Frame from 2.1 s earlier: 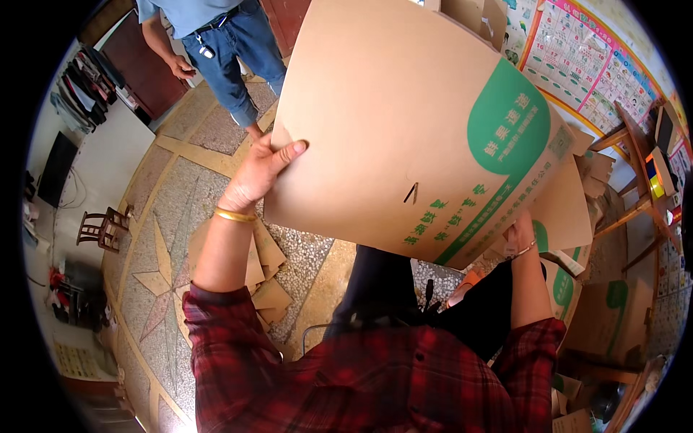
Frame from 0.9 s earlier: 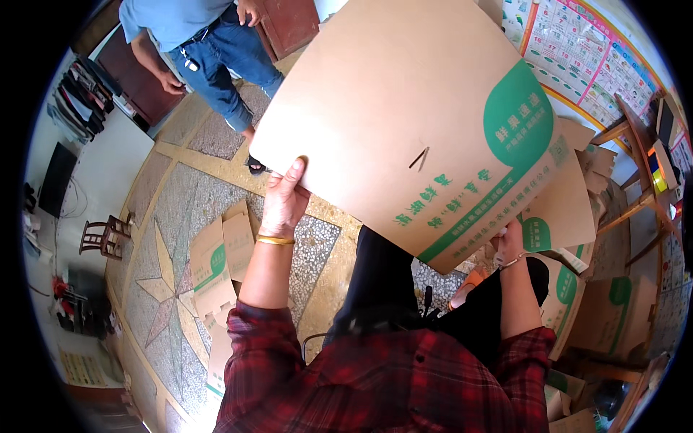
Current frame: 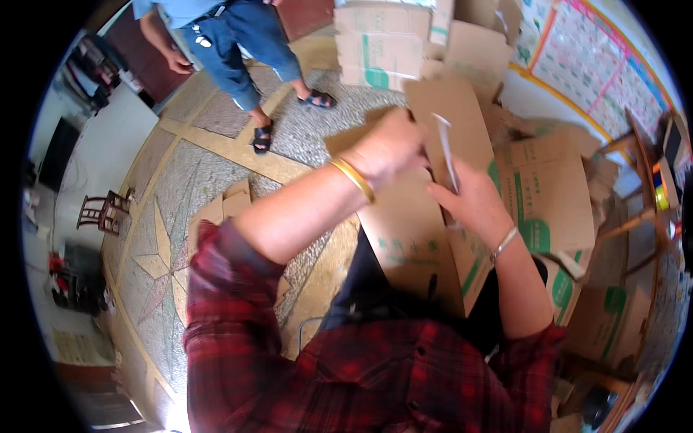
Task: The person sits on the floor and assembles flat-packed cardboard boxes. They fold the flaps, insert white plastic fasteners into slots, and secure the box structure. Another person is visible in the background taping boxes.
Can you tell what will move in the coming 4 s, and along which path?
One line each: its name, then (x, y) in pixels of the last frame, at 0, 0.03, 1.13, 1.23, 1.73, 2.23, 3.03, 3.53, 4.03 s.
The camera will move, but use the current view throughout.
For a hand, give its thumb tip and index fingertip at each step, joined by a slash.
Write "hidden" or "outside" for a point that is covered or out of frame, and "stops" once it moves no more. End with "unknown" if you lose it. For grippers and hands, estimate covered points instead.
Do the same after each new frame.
brown cardboard box with green print: (422, 211) (423, 212) (428, 213) (432, 215) (457, 212) (459, 156) (454, 197) (454, 205) (451, 205)
white plastic handle strap: (447, 155) (456, 159) (474, 183) (481, 187) (524, 188) (546, 209) (480, 220) (470, 225) (481, 228)
left hand: (447, 139)/(452, 136) (448, 141)/(452, 138) (350, 153)/(379, 139) (357, 167)/(386, 143) (402, 162)/(406, 152) (485, 144)/(471, 130) (497, 166)/(482, 165) (498, 187)/(485, 184) (463, 189)/(460, 191)
right hand: (438, 196)/(445, 169) (439, 197)/(445, 171) (462, 211)/(474, 213) (466, 212)/(477, 214) (510, 203)/(509, 194) (532, 213)/(527, 203) (471, 225)/(470, 212) (461, 225)/(458, 216) (471, 225)/(467, 216)

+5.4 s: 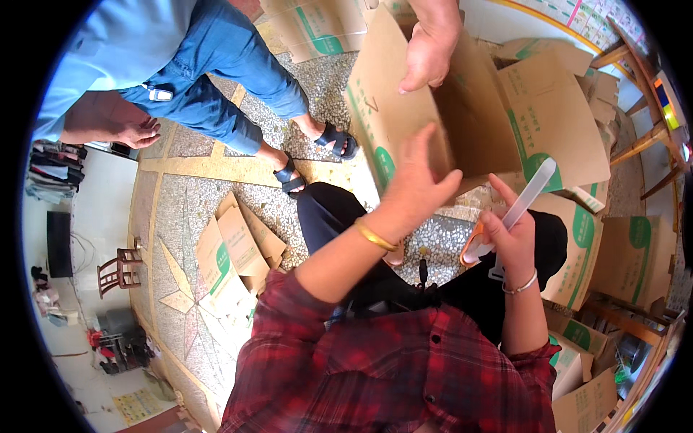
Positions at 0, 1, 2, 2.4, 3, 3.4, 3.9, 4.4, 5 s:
brown cardboard box with green print: (433, 114) (426, 154) (431, 152) (444, 141) (444, 141) (444, 141) (444, 141) (439, 151) (425, 141)
white plastic handle strap: (514, 208) (490, 179) (479, 179) (459, 148) (472, 187) (468, 162) (492, 154) (482, 170) (438, 155)
translucent slotted plastic backing strip: (499, 260) (482, 235) (477, 224) (481, 210) (487, 187) (467, 136) (454, 138) hidden hidden
left hand: (453, 176)/(431, 133) (384, 124)/(369, 107) (436, 203)/(420, 198) (467, 153)/(461, 139) (479, 159)/(482, 182) (475, 136)/(476, 150) (468, 143)/(466, 137) (432, 146)/(433, 142) (403, 149)/(408, 140)
right hand: (483, 215)/(491, 181) (475, 176)/(467, 172) (476, 172)/(455, 178) (440, 179)/(443, 174) (507, 158)/(490, 142) (491, 157)/(483, 146) (487, 153)/(479, 145) (473, 172)/(465, 169) (440, 165)/(438, 149)

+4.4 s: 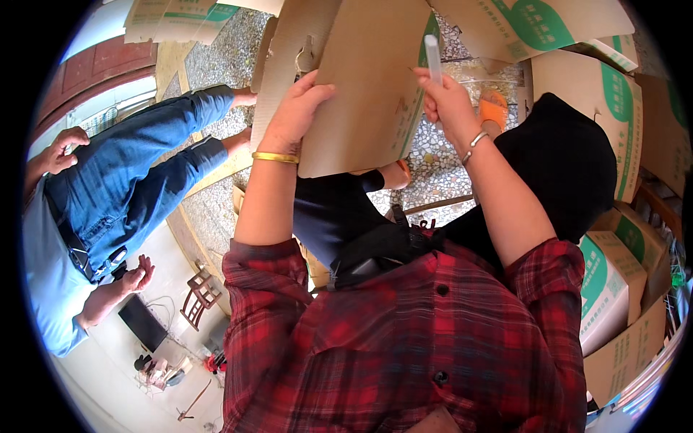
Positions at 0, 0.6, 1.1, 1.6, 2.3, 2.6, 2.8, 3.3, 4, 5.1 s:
brown cardboard box with green print: (346, 87) (330, 78) (327, 91) (321, 89) (311, 85) (308, 88) (311, 99) (316, 107) (323, 100) (321, 93)
white plastic handle strap: (435, 67) (365, 76) (358, 77) (333, 92) (319, 71) (326, 56) (326, 56) (352, 100) (323, 152) (338, 123)
left hand: (332, 88)/(340, 73) (303, 112)/(310, 89) (296, 113)/(302, 90) (266, 117)/(275, 103) (266, 128)/(273, 115) (277, 120)/(285, 108) (283, 122)/(290, 109) (278, 104)/(293, 107) (281, 105)/(297, 113) (297, 122)/(311, 123)
right hand: (421, 78)/(412, 74) (372, 89)/(363, 67) (366, 95)/(360, 74) (347, 101)/(338, 72) (331, 83)/(324, 64) (340, 70)/(335, 55) (341, 67)/(334, 49) (359, 113)/(344, 92) (345, 151)/(328, 117) (350, 133)/(344, 121)

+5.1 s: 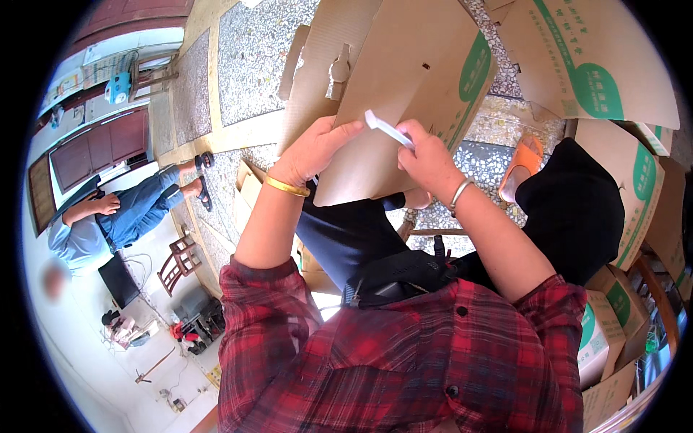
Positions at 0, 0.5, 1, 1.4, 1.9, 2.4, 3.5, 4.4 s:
brown cardboard box with green print: (390, 97) (397, 97) (394, 95) (397, 96) (398, 104) (401, 94) (419, 94) (422, 97)
white plastic handle strap: (393, 133) (421, 120) (457, 112) (462, 91) (476, 89) (472, 103) (484, 94) (485, 92)
left hand: (358, 123)/(369, 127) (386, 95)/(387, 90) (387, 97)/(388, 89) (396, 108)/(399, 100) (417, 123)/(420, 110) (427, 138)/(427, 125) (468, 90)/(472, 80) (468, 91)/(472, 80)
right hand: (403, 148)/(400, 133) (415, 146)/(407, 138) (467, 122)/(457, 119) (479, 106)/(474, 93) (498, 102)/(494, 99) (474, 102)/(481, 106) (496, 109)/(499, 108) (500, 110)/(505, 112)

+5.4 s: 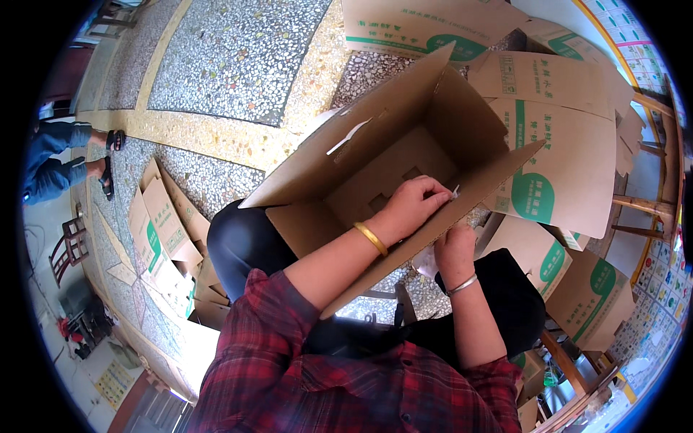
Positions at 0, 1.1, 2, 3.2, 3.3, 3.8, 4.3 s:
brown cardboard box with green print: (395, 179) (413, 175) (424, 197) (417, 212) (415, 212) (412, 210) (395, 171)
white plastic handle strap: (455, 196) (464, 218) (471, 205) (467, 210) (467, 212) (457, 273) (444, 225)
translucent slotted plastic backing strip: hidden hidden (446, 228) (464, 211) (464, 212) (466, 219) hidden
left hand: (447, 198)/(446, 194) (465, 196)/(466, 193) (467, 203)/(468, 202) (462, 226)/(459, 226) (461, 222)/(460, 221) (460, 216)/(457, 218) (408, 220)/(412, 216)
right hand: (441, 219)/(442, 217) (457, 216)/(461, 213) (464, 224)/(465, 221) (463, 238)/(465, 235) (460, 239)/(462, 236) (460, 250)/(459, 242) (441, 233)/(442, 214)

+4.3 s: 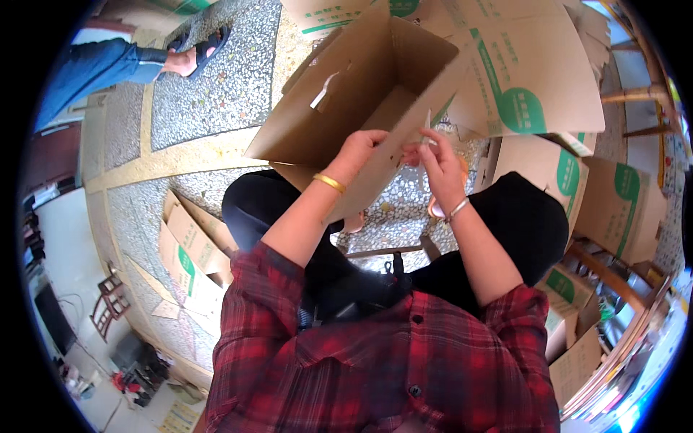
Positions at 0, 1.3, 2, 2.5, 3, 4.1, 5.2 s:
brown cardboard box with green print: (363, 108) (374, 122) (384, 119) (381, 124) (381, 124) (379, 130) (385, 147)
white plastic handle strap: (424, 141) (430, 148) (438, 156) (431, 159) (426, 157) (423, 168) (405, 185)
left hand: (391, 148)/(395, 145) (386, 142)/(386, 144) (391, 151)/(393, 152) (387, 151)/(389, 150) (387, 151)/(388, 149) (400, 166)/(404, 164) (394, 177)/(395, 175)
right hand: (423, 149)/(419, 133) (406, 177)/(409, 171) (413, 172)/(425, 180) (405, 176)/(415, 185) (396, 178)/(405, 184) (414, 184)/(419, 180) (421, 179)/(419, 171)

